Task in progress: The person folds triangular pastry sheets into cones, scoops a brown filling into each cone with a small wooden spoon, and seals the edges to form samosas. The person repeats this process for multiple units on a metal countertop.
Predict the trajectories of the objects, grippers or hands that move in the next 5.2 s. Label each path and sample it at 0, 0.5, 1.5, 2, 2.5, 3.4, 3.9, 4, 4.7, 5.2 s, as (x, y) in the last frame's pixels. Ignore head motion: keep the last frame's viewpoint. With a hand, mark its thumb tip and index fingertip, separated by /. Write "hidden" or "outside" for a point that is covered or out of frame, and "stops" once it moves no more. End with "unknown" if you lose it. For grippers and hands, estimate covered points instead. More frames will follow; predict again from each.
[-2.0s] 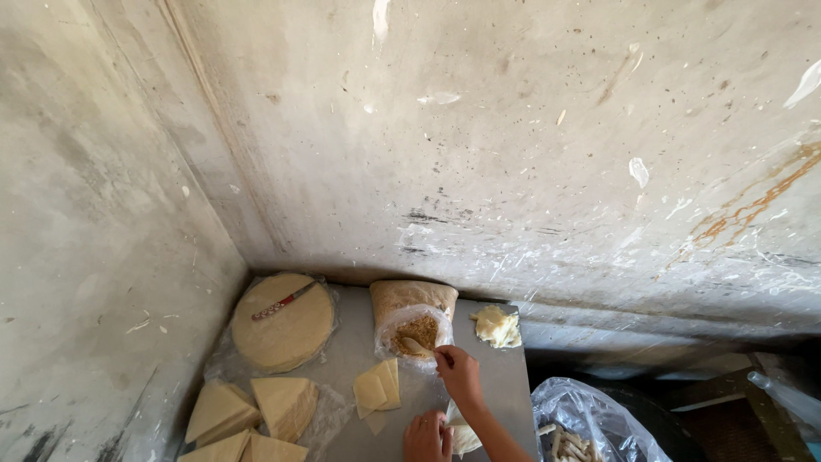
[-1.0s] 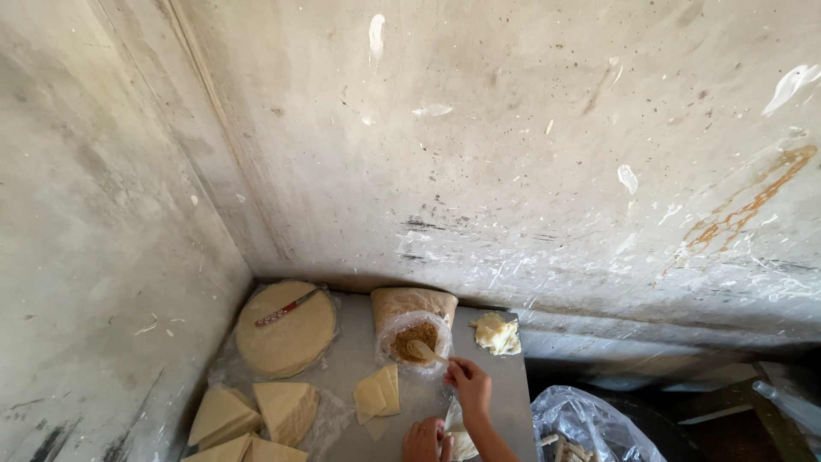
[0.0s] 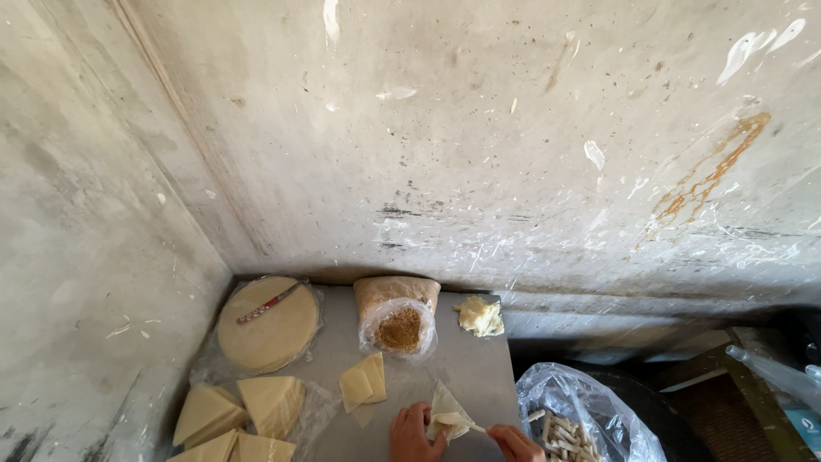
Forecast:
small wooden spoon: (457, 421) (438, 369) (403, 334) stops
triangular pastry wrapper: (448, 415) (450, 413) (446, 412) (445, 406) (442, 408) (443, 399) (436, 391) (437, 382) (496, 372) hidden
left hand: (438, 433)/(428, 408) (437, 429)/(430, 406) (435, 445)/(433, 414) (438, 419)/(434, 416) (434, 415)/(429, 409) (438, 409)/(432, 404) (418, 390)/(405, 379) (407, 392)/(394, 382) (379, 393)/(377, 387) (386, 381)/(381, 378)
right hand: (492, 431)/(490, 426) (468, 389)/(470, 380) (460, 414)/(465, 407) (457, 435)/(454, 414) (454, 416)/(450, 410) (451, 410)/(451, 403) (456, 403)/(441, 375) (458, 395)/(440, 367) (504, 382)/(506, 364) (563, 414)/(566, 402)

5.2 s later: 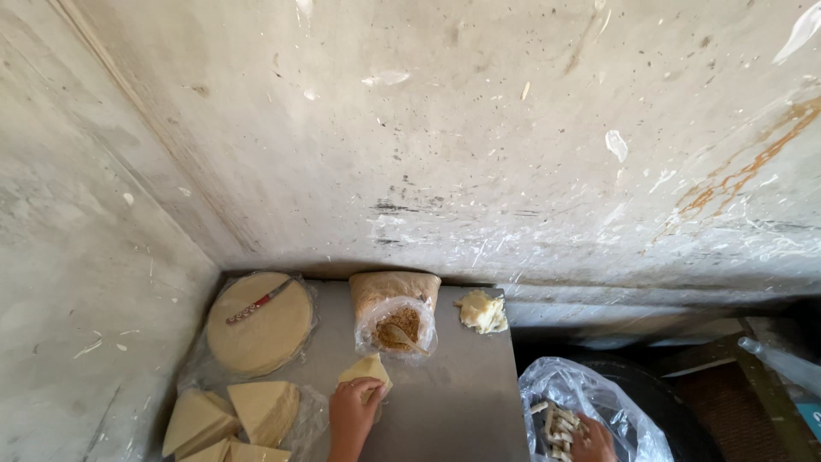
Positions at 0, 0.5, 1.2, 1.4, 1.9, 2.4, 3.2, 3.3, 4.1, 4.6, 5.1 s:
triangular pastry wrapper: hidden (427, 415) (445, 397) stops
thin triangular pastry sheet: hidden hidden (414, 438) (405, 444) (405, 444) (405, 449) (424, 432) (424, 429) (442, 405) hidden hidden
left hand: (384, 389)/(379, 385) (411, 398)/(414, 395) (412, 438)/(406, 427) (382, 423)/(377, 417) (365, 417)/(347, 404) (362, 419)/(347, 410) (421, 427)/(411, 407) (422, 423)/(412, 404) (356, 410)/(344, 396) (443, 413)/(440, 409) (439, 412)/(430, 398)
right hand: (569, 421)/(572, 409) (426, 407)/(426, 395) (464, 403)/(457, 396) (472, 411)/(462, 404) (441, 436)/(440, 430) (415, 450)/(423, 434) (435, 432)/(434, 407) (435, 429)/(434, 405) (455, 410)/(464, 378) (450, 413)/(450, 380) (456, 408)/(465, 385)

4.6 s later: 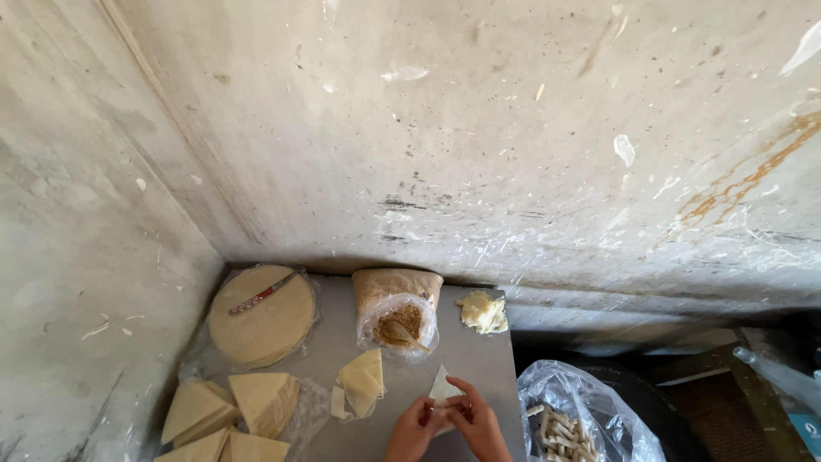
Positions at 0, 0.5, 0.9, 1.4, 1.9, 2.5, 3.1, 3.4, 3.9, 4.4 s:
triangular pastry wrapper: (444, 386) (448, 394) (447, 398) (448, 397) (448, 398) (446, 399) (447, 408) (448, 410) (446, 403) (448, 401)
left hand: (442, 411)/(439, 408) (437, 410)/(429, 396) stops
right hand: (449, 411)/(450, 378) (455, 406)/(463, 383) (457, 406)/(466, 388) (464, 404)/(473, 388) (471, 402)/(479, 383) (502, 351)/(502, 326) (501, 353)/(494, 330) (500, 352)/(490, 331) (462, 385)/(447, 374) (474, 387)/(451, 366)

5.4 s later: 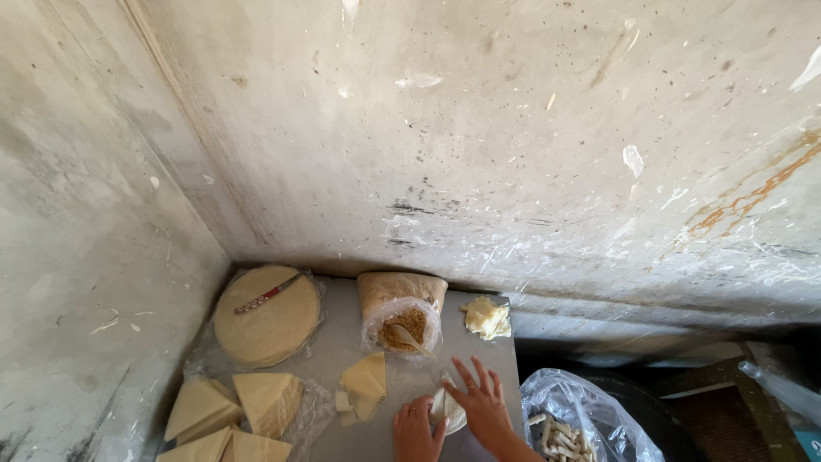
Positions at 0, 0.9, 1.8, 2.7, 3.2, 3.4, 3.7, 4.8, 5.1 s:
small wooden spoon: (407, 338) (404, 338) (406, 338) (459, 408) (460, 409) (458, 408) (458, 412) (414, 343) (408, 343)
left hand: (445, 423)/(431, 400) (447, 419)/(432, 396) (448, 422)/(433, 397) (441, 424)/(428, 400) (432, 415)/(428, 399) (430, 413)/(426, 398) (430, 415)/(427, 397) (436, 420)/(429, 395) (434, 424)/(429, 401)
right hand: (476, 404)/(444, 380) (422, 352)/(423, 348) (428, 351)/(425, 347) (495, 422)/(494, 415) (497, 430)/(494, 423) (495, 430)/(491, 423) (493, 432)/(492, 426) (439, 364)/(440, 347) (470, 400)/(474, 398)

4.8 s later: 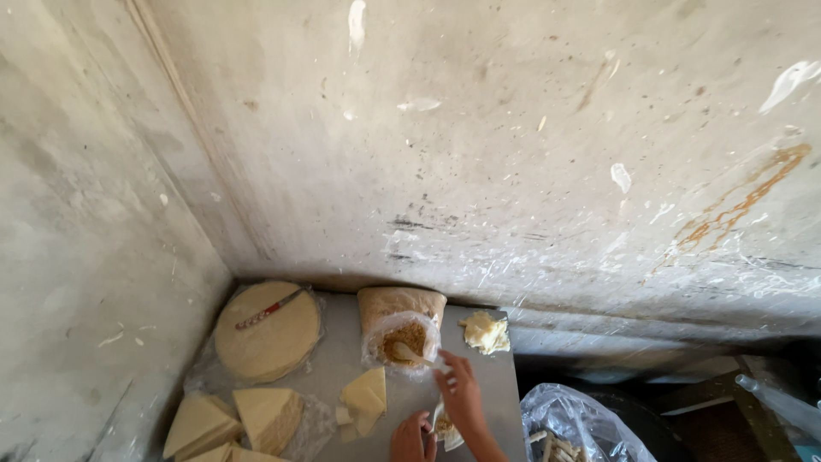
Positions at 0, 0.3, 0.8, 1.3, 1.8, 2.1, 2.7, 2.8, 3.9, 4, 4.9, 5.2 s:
triangular pastry wrapper: (446, 427) (452, 421) (450, 419) (447, 420) (446, 409) (447, 411) (446, 409) (445, 411) (446, 406) (445, 403) (446, 378) (470, 386)
left hand: (436, 431)/(428, 406) (434, 435)/(428, 412) (436, 436)/(427, 409) (435, 445)/(437, 425) (438, 418)/(436, 415) (437, 420)/(431, 415) (438, 417)/(435, 412) (438, 416)/(432, 414) (443, 408)/(437, 402) (440, 408)/(436, 401) (413, 412)/(401, 395) (397, 411)/(390, 398)
right hand: (436, 373)/(438, 356) (470, 410)/(473, 408) (463, 412)/(470, 400) (463, 429)/(463, 407) (454, 421)/(454, 410) (456, 419)/(453, 414) (453, 418)/(456, 413) (453, 417)/(457, 411) (452, 414)/(453, 405) (454, 412)/(454, 403) (458, 387)/(448, 372) (479, 393)/(481, 379)

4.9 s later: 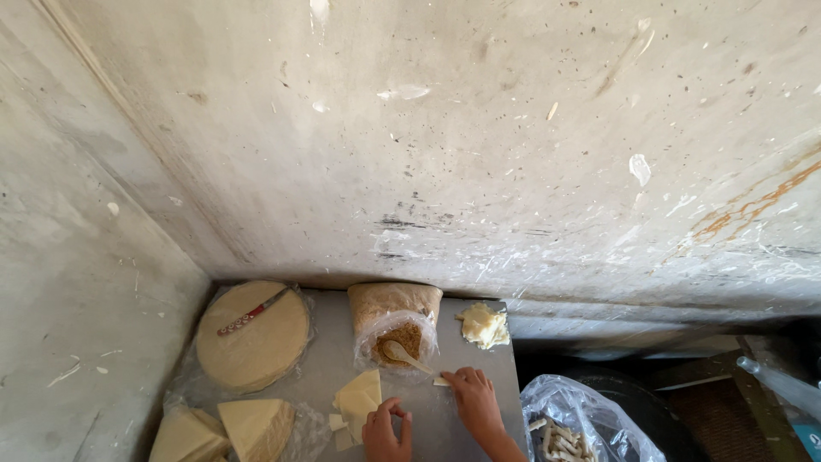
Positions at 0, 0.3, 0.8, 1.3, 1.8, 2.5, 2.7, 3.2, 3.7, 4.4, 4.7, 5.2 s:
small stack of triangular pastry sheets: (359, 398) (359, 398) (361, 404) (400, 411) (403, 443) outside stops
triangular pastry wrapper: (443, 380) (469, 387) hidden hidden hidden hidden hidden hidden hidden hidden hidden hidden
triangular pastry wrapper: hidden hidden hidden hidden (441, 421) (449, 396) (447, 407) stops
small pastry scrap: (337, 421) (337, 421) (337, 421) (337, 421) (337, 421) (337, 421) (342, 423) (354, 430) (375, 438) (445, 426) hidden hidden
thin pastry scrap: hidden hidden hidden hidden hidden (374, 428) (374, 428) (374, 428) (420, 424) hidden hidden hidden
left hand: (409, 416)/(397, 399) (394, 415)/(385, 402) (344, 401)/(332, 396) (383, 406)/(376, 403) (391, 431)/(386, 420) (345, 446)/(340, 428) (358, 437)/(353, 416) (351, 418)/(350, 412) (370, 431)/(370, 415) (444, 426)/(446, 419) (440, 428)/(438, 417) (439, 426)/(430, 412)
right hand: (456, 389)/(445, 373) (478, 394)/(479, 379) (578, 437)/(584, 428) (408, 445)/(417, 420) (452, 425)/(443, 420) (476, 417)/(455, 400) (468, 444)/(454, 416) (409, 430)/(406, 420) (430, 425)/(432, 421) (475, 415)/(476, 410) (458, 418)/(460, 403) (460, 422)/(466, 414)

